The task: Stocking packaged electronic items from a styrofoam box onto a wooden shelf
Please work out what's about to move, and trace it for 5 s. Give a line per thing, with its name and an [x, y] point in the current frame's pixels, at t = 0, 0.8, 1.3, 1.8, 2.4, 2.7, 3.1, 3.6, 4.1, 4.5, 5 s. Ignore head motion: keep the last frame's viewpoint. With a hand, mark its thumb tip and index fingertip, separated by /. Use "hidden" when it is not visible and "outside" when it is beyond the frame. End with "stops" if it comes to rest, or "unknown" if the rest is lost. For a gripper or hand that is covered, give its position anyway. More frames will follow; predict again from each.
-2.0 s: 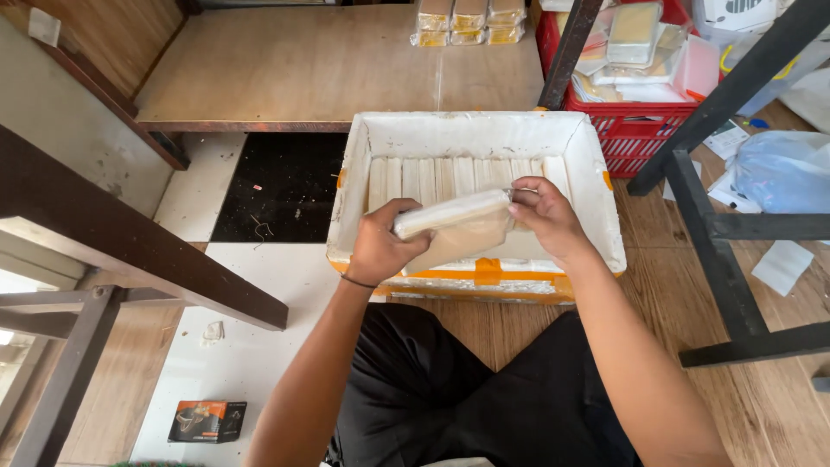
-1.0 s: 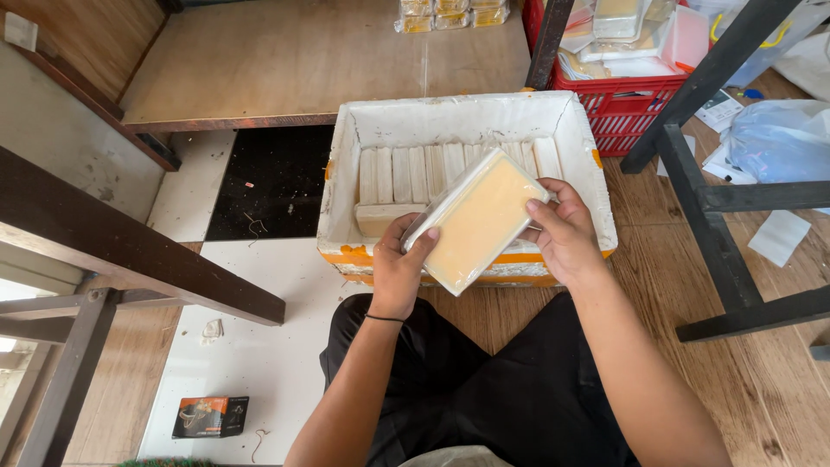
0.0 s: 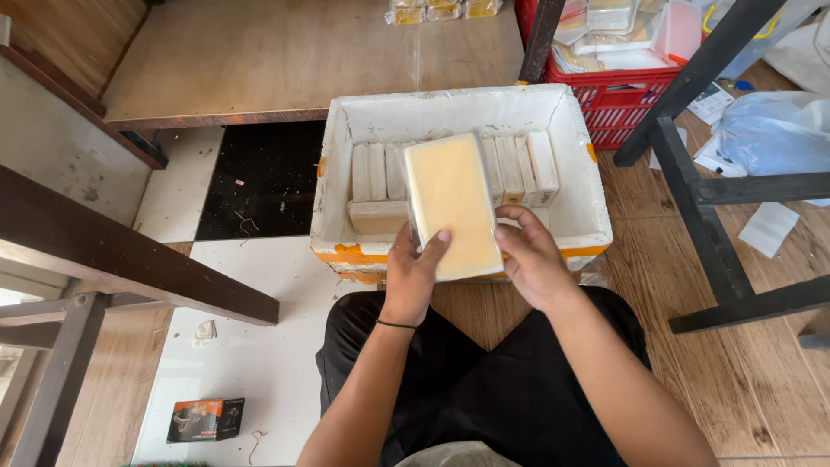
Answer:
plastic-wrapped pack of screen protectors: [453, 208] [468, 208] [451, 211] [436, 222] [436, 220] [444, 218] [447, 211] [463, 201] [443, 207] [426, 194] [395, 113]
left hand: [443, 232]/[439, 222] [461, 241]/[426, 209] [471, 247]/[421, 203] [444, 250]/[441, 217] [448, 251]/[438, 213] [460, 250]/[429, 205] [465, 252]/[412, 202] [458, 281]/[406, 219] [441, 278]/[400, 228] [421, 252]/[386, 213] [388, 151]/[371, 129]
right hand: [497, 230]/[496, 209] [500, 249]/[511, 220] [470, 277]/[503, 231] [468, 277]/[479, 241] [464, 284]/[474, 251] [463, 289]/[483, 245] [470, 285]/[496, 240] [513, 259]/[526, 234] [493, 262]/[505, 238] [472, 239]/[479, 219] [426, 153]/[430, 140]

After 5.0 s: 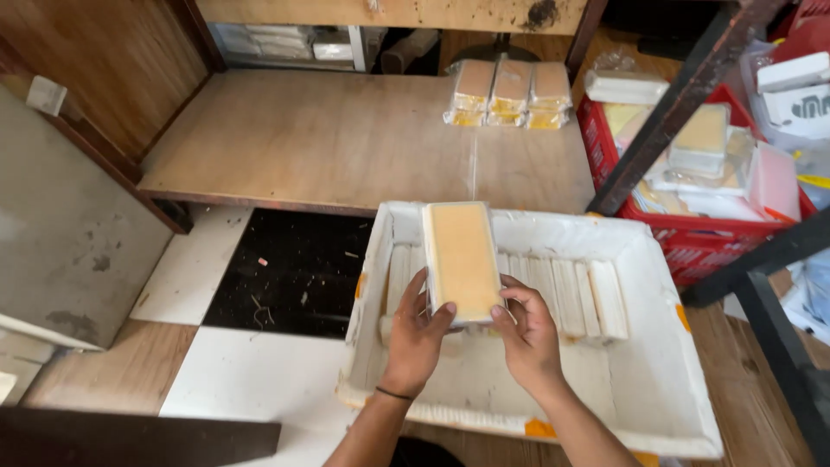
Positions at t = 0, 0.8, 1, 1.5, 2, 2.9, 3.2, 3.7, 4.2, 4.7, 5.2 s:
plastic-wrapped pack of screen protectors: [462, 262] [431, 164] [431, 158] [427, 158] [425, 146] [418, 127] [416, 128] [420, 131] [426, 134] stops
left hand: [449, 309]/[429, 273] [421, 183]/[411, 175] [422, 184]/[409, 177] [417, 190]/[409, 181] [412, 176]/[406, 173] [412, 148]/[406, 137] [418, 152]/[412, 136] [417, 154]/[414, 143] [442, 167]/[443, 169] [438, 275]/[443, 258] [438, 370]/[429, 332]
right hand: [493, 314]/[499, 298] [439, 191]/[444, 175] [438, 194]/[444, 177] [438, 191]/[441, 175] [438, 173]/[440, 160] [428, 153]/[422, 142] [428, 155]/[426, 151] [437, 157]/[433, 152] [485, 192]/[481, 185] [518, 302]/[516, 280] [525, 386]/[532, 358]

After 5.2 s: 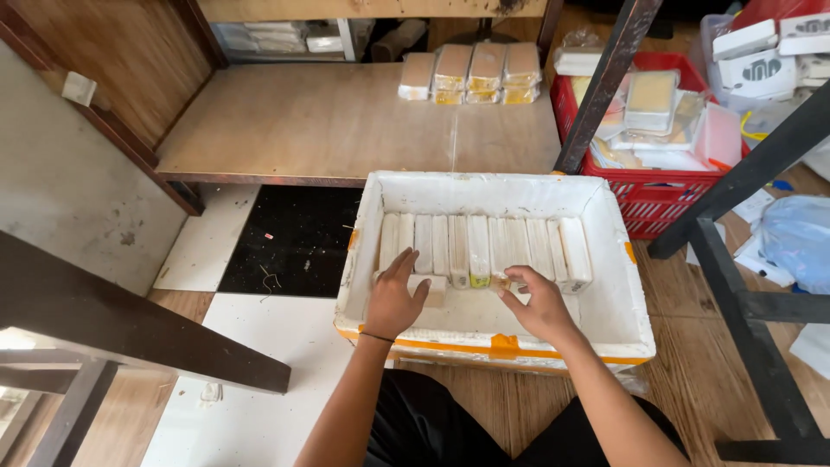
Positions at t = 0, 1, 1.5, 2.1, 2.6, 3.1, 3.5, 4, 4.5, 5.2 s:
plastic-wrapped pack with handwriting on its end: [431, 288] [413, 292] [410, 293] [412, 299] [412, 300] [418, 296] [425, 300] [441, 295] [487, 349] [512, 377]
left hand: [426, 286]/[416, 255] [393, 299]/[396, 275] [387, 296]/[389, 286] [388, 293]/[392, 287] [388, 295]/[390, 291] [394, 297]/[398, 285] [405, 302]/[408, 284] [412, 316]/[406, 288] [448, 390]/[430, 364] [478, 423]/[466, 384]
right hand: [501, 297]/[507, 274] [425, 300]/[421, 280] [424, 303]/[420, 282] [430, 302]/[424, 289] [430, 307]/[425, 291] [437, 306]/[432, 284] [444, 308]/[443, 287] [480, 290]/[498, 256] [525, 392]/[534, 351] [535, 424]/[563, 380]

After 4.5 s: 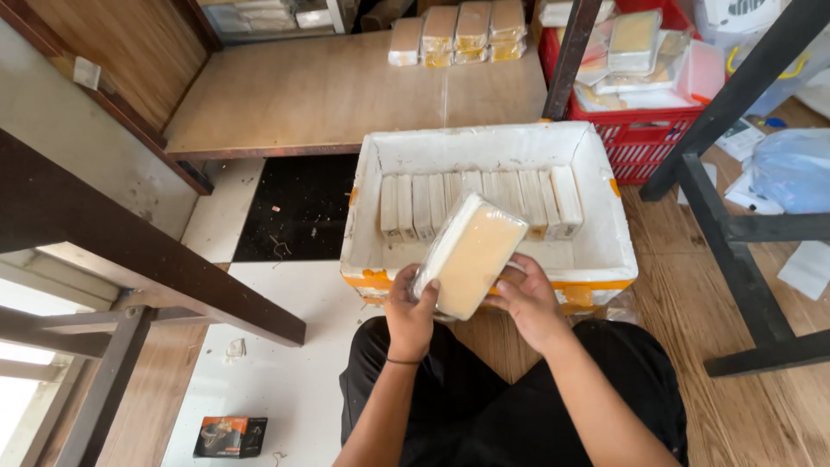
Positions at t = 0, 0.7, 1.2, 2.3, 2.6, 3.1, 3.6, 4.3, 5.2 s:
plastic-wrapped pack with handwriting on its end: [469, 256] [490, 275] [486, 270] [458, 256] [463, 256] [461, 260] [472, 266] [486, 289] [473, 277]
left hand: [437, 283]/[423, 268] [461, 305]/[452, 280] [463, 299]/[446, 268] [445, 291]/[457, 261] [448, 291]/[456, 254] [446, 295]/[445, 248] [470, 301]/[447, 259] [452, 291]/[483, 289] [436, 317]/[440, 283]
right hand: [500, 285]/[508, 255] [506, 304]/[529, 271] [503, 294]/[527, 262] [502, 289]/[503, 270] [505, 290]/[507, 269] [502, 292]/[508, 267] [508, 278]/[514, 256] [519, 283]/[510, 260] [506, 281]/[511, 252]

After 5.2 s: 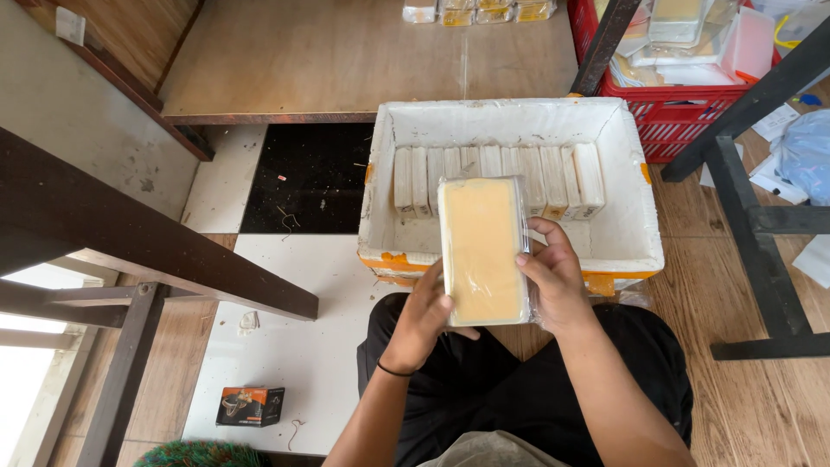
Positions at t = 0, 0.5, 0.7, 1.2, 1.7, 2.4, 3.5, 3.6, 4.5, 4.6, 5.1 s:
plastic-wrapped pack with handwriting on its end: [484, 252] [455, 198] [444, 153] [429, 34] outside outside stops
left hand: [443, 296]/[446, 257] [442, 245]/[435, 220] [435, 193]/[422, 176] [414, 66]/[408, 62] [403, 15]/[402, 18] [404, 15]/[397, 14] [452, 43]/[454, 15] [463, 33]/[471, 17] [503, 197]/[486, 164] [501, 204]/[484, 170] [510, 200]/[493, 168]
right hand: [519, 256]/[525, 224] [500, 223]/[505, 204] [478, 197]/[484, 181] [457, 66]/[461, 57] [443, 24]/[443, 13] [424, 24]/[422, 14] [458, 52]/[455, 37] [483, 61]/[476, 48] [593, 205]/[602, 181] [598, 211]/[609, 185] [592, 204]/[603, 181]

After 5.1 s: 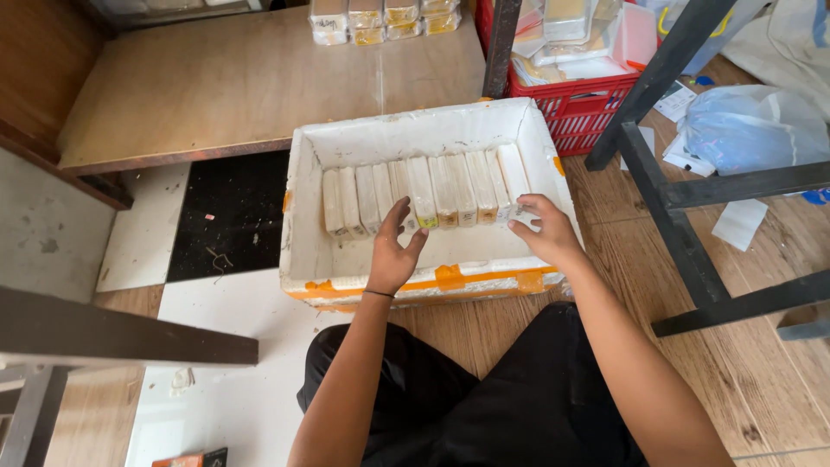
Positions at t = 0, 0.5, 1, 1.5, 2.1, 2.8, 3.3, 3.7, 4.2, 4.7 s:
plastic-wrapped pack with Full Glue label: [514, 173] [514, 173] [514, 173] [513, 161] [514, 160] [511, 159] [513, 152] [496, 153] [476, 230] [459, 271]
left hand: [426, 232]/[406, 199] [506, 163]/[490, 137] [522, 166]/[516, 144] [515, 174]/[513, 170] [513, 170]/[510, 171] [507, 165]/[505, 168] [513, 161]/[511, 167] [477, 152]/[478, 146] [438, 234]/[431, 246] [432, 287]/[411, 252]
right hand: [510, 226]/[519, 202] [514, 189]/[525, 176] [513, 190]/[522, 177] [517, 193]/[519, 186] [516, 192]/[521, 184] [517, 184]/[517, 175] [516, 173]/[517, 163] [520, 168]/[526, 163] [507, 249]/[514, 232] [495, 295]/[503, 274]

